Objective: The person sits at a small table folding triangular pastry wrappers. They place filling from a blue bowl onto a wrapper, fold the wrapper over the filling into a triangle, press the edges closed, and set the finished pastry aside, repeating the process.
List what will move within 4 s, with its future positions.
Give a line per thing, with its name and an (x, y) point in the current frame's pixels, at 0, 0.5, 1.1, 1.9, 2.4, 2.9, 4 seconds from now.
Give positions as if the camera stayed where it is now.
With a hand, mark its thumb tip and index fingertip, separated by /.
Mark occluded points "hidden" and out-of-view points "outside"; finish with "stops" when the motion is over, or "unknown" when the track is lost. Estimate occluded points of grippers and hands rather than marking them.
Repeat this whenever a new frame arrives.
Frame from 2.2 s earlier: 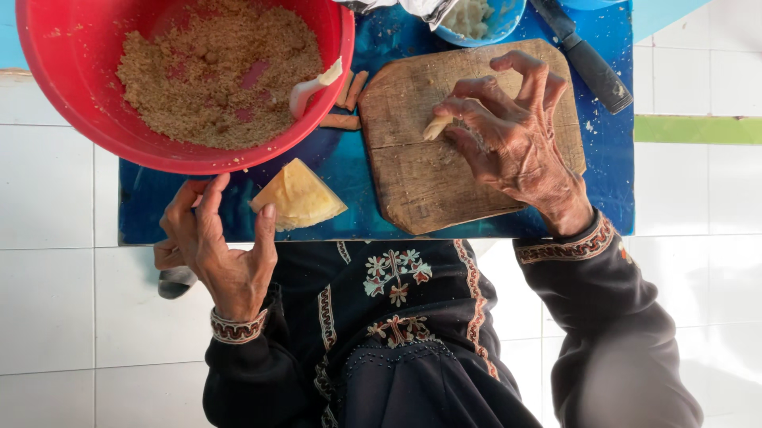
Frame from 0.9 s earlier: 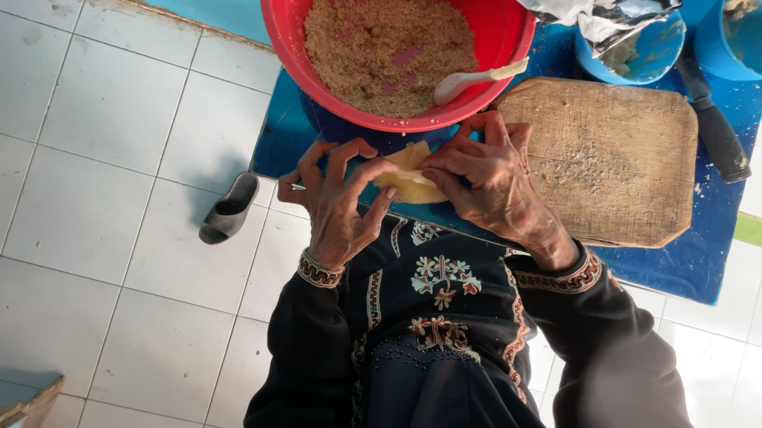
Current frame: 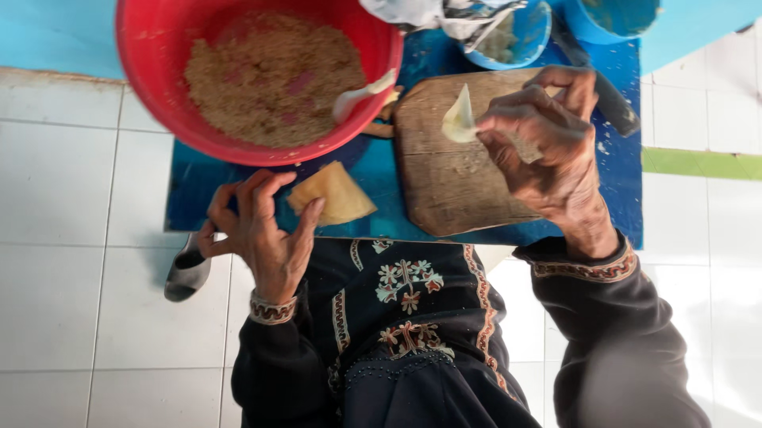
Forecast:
thin pale triangular pastry wrapper: (460, 120) (458, 183) stops
left hand: (325, 195)/(290, 177) (443, 222)/(437, 200) (428, 208)/(427, 196) (445, 231)/(430, 196) (445, 238)/(429, 201) (448, 237)/(430, 197) (449, 240)/(434, 196)
right hand: (476, 145)/(480, 133) (468, 217)/(468, 196) (480, 94)/(478, 77) (489, 96)/(503, 74) (484, 97)/(503, 76) (475, 99)/(489, 76) (472, 94)/(485, 71)

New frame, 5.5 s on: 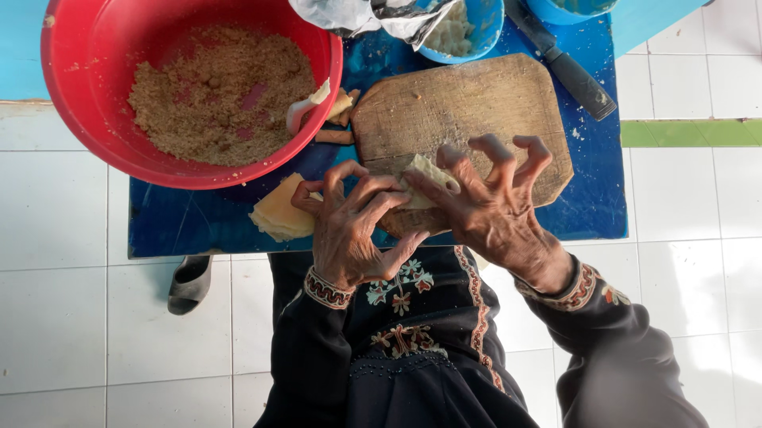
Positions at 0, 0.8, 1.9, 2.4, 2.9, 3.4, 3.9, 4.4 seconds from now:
right hand: (412, 223)/(411, 175) (428, 216)/(414, 175) (446, 189)/(445, 166) (427, 211)/(441, 168) (428, 205)/(437, 166) (437, 200)/(432, 167) (314, 238)/(228, 208) (314, 200)/(260, 157)

